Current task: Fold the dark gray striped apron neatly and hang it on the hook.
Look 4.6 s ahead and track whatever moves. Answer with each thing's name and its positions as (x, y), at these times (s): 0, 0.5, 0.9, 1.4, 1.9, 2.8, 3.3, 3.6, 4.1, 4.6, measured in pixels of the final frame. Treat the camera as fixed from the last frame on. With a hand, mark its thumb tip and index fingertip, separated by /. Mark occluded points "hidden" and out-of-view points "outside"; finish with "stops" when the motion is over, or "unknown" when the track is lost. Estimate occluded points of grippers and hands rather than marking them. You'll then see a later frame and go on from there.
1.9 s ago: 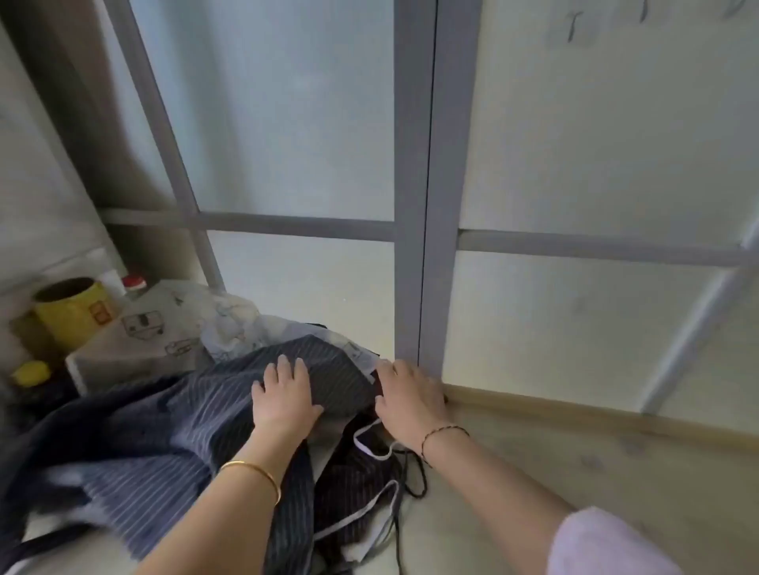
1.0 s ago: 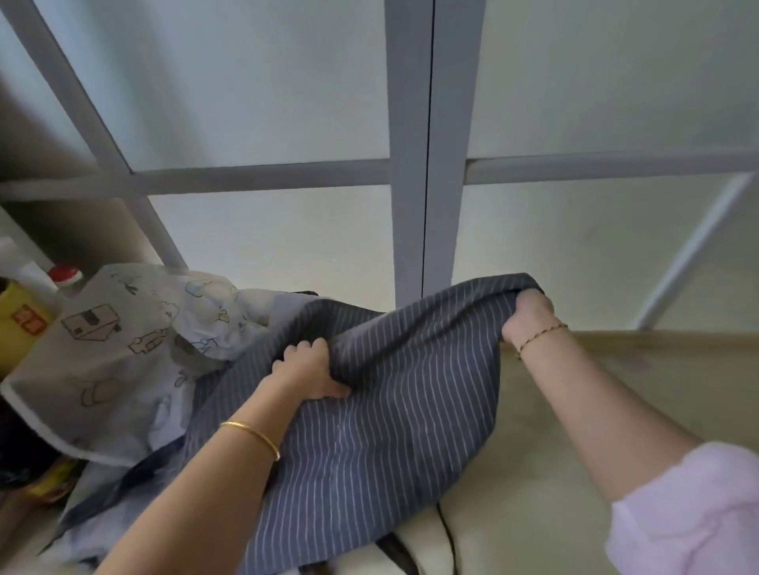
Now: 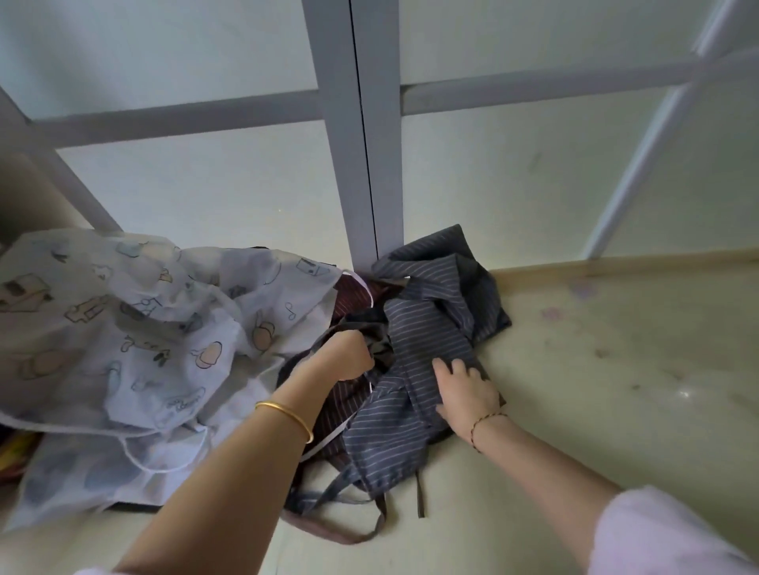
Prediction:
dark gray striped apron: (415, 356) (422, 353) (425, 353) (454, 335) (453, 321) (585, 458) outside outside outside outside
left hand: (359, 360)/(360, 358) (395, 405)/(379, 390) (397, 355)/(393, 367) (362, 314)/(370, 328) (418, 266)/(423, 277) (467, 262)/(461, 266) (584, 360)/(575, 365) (706, 352)/(702, 376) (638, 507)/(622, 496) outside
right hand: (441, 406)/(439, 357) (418, 407)/(428, 377) (448, 361)/(467, 356) (544, 334)/(534, 326) (475, 316)/(479, 261) (684, 265)/(671, 279) outside outside outside outside

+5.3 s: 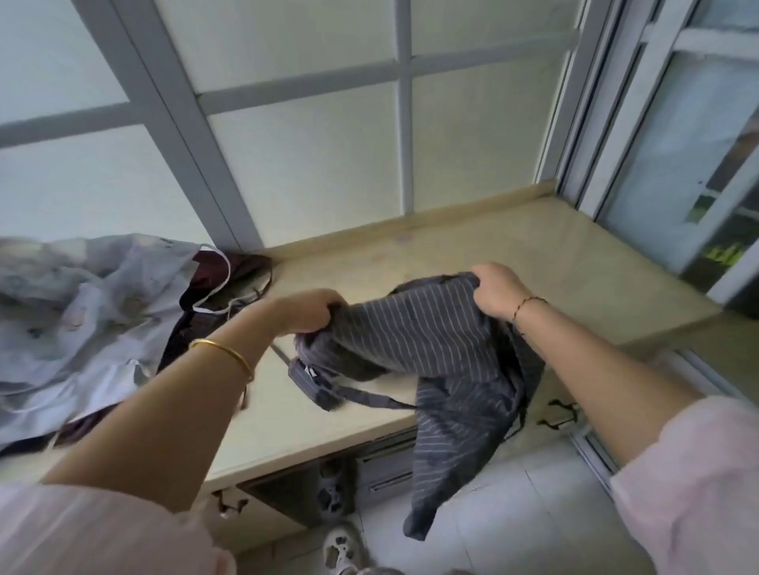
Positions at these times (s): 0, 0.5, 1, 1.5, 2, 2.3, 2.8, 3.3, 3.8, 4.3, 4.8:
dark gray striped apron: (445, 362) (505, 498) (483, 404) (439, 446) (416, 466) (409, 420) (414, 400) (390, 446) (381, 283) (389, 325) (393, 309)
left hand: (311, 317)/(343, 317) (421, 446)/(425, 459) (375, 322)/(382, 309) (360, 360)/(370, 359) (323, 417)/(327, 424) (306, 340)/(311, 350) (319, 379)/(309, 371) (267, 417)/(242, 406) (351, 161)/(354, 140) (356, 288)/(356, 277) (364, 257)/(367, 261)
right hand: (483, 286)/(473, 293) (574, 445)/(586, 444) (583, 320)/(572, 338) (526, 369)/(517, 379) (503, 387)/(507, 400) (479, 330)/(486, 327) (471, 297)/(469, 308) (449, 356)/(440, 365) (514, 208)/(511, 197) (426, 267)/(431, 251) (438, 285)/(448, 287)

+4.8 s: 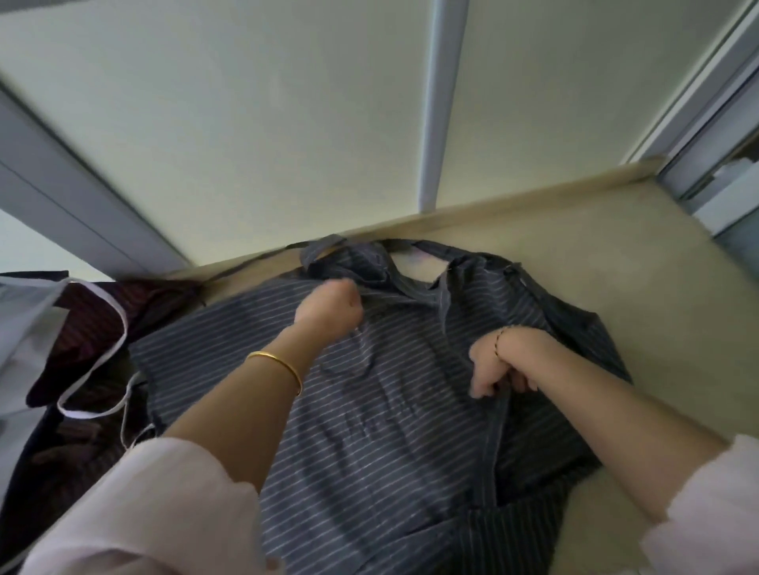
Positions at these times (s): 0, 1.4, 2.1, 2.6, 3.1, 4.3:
dark gray striped apron: (397, 409) (405, 390) (371, 392) (375, 373) (398, 375) (452, 476)
left hand: (353, 304)/(358, 310) (294, 306)/(291, 289) (256, 295)/(251, 304) (217, 278)/(215, 240) (432, 398)/(432, 388) outside
right hand: (476, 386)/(491, 385) (426, 296)/(421, 294) (402, 271)/(396, 250) (414, 245)/(414, 213) (511, 387)/(491, 369) (579, 478)/(567, 425)

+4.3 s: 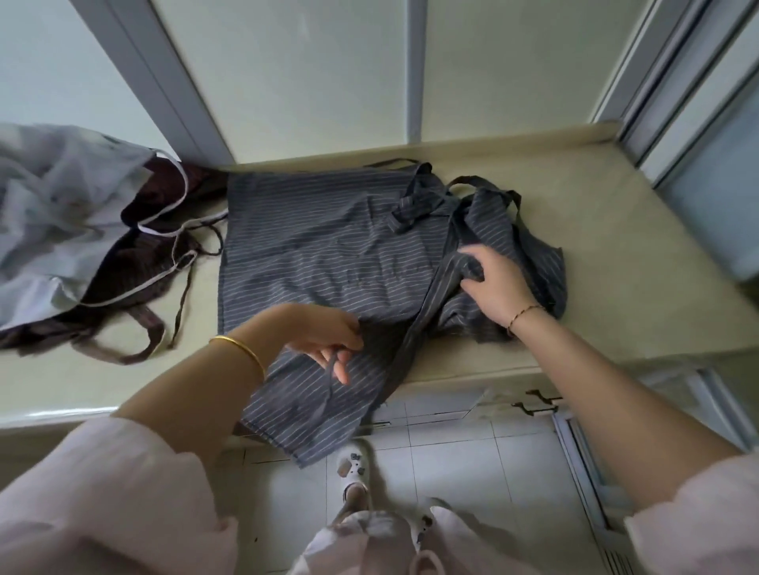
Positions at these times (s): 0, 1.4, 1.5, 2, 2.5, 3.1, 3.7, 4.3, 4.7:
dark gray striped apron: (379, 279) (358, 222) (366, 230) (373, 250) (374, 262) (364, 258) (361, 248) stops
left hand: (359, 345)/(358, 349) (292, 152)/(283, 145) (300, 168)/(291, 153) (324, 203)/(324, 196) (331, 230)/(333, 231) (302, 193)/(302, 185) (332, 210)/(323, 204) (301, 188)/(301, 189) (301, 189)/(296, 182)
right hand: (461, 278)/(461, 247) (424, 113)/(427, 129) (409, 148)/(422, 137) (400, 187)/(409, 178) (417, 206)/(417, 202) (396, 171)/(405, 174) (419, 138)/(422, 135) (364, 172)/(370, 173) (352, 182)/(356, 178)

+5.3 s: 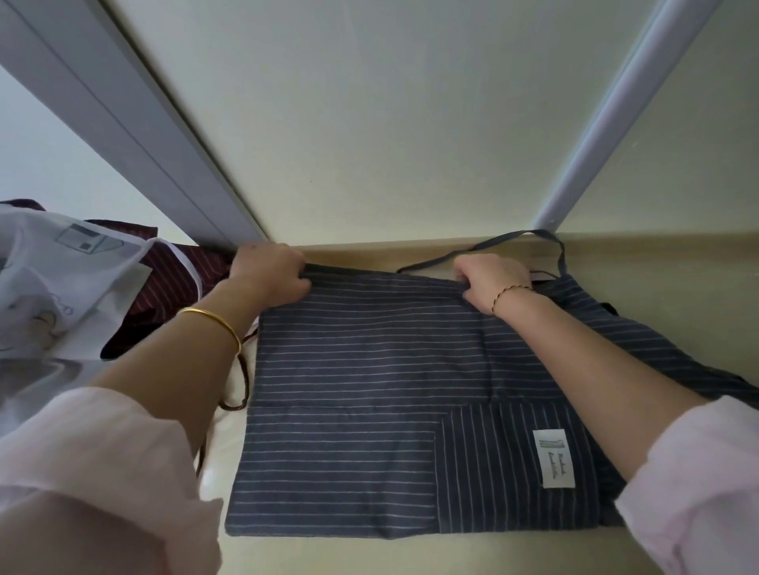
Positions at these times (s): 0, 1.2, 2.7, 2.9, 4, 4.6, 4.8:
dark gray striped apron: (463, 391) (494, 383) (495, 468) (512, 467) (537, 470) (573, 479) (563, 477)
left hand: (311, 273)/(295, 276) (469, 407)/(453, 397) (592, 439)/(602, 389) (570, 436)/(610, 354) (699, 478)/(678, 449) (663, 516)/(658, 485) (689, 489)/(675, 472)
right hand: (470, 282)/(461, 281) (502, 415)/(496, 409) (662, 453)/(657, 445) (725, 437)/(736, 436) outside outside outside

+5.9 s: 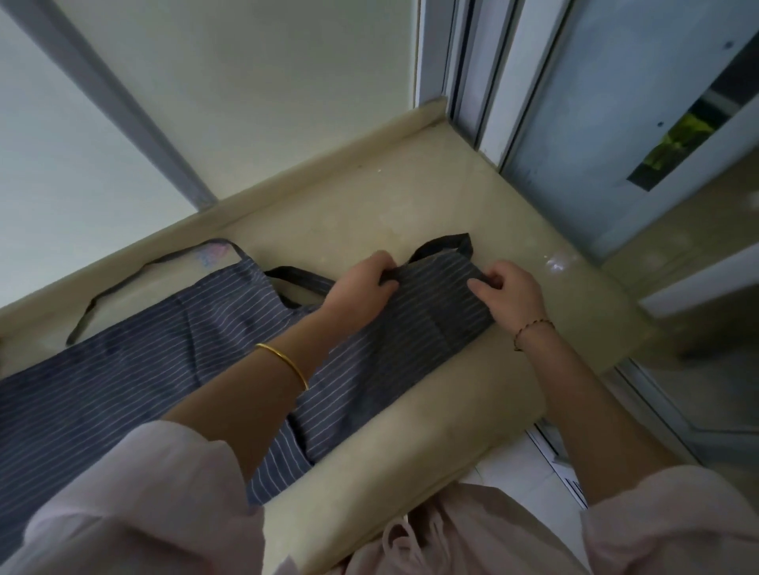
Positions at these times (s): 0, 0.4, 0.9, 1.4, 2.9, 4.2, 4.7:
dark gray striped apron: (219, 356) (224, 358) (232, 354) (249, 382) (261, 380) (234, 397) (236, 393)
left hand: (394, 279)/(394, 276) (404, 272)/(390, 263) (396, 257)/(397, 252) (382, 305)/(374, 318) (275, 280)/(285, 278) (220, 275)/(230, 274) (185, 234)/(201, 239)
right hand: (467, 277)/(475, 280) (465, 278)/(473, 275) (477, 287)/(468, 282) (460, 273)/(460, 273) (327, 308)/(337, 304) (253, 324)/(255, 304) (257, 306)/(265, 303)

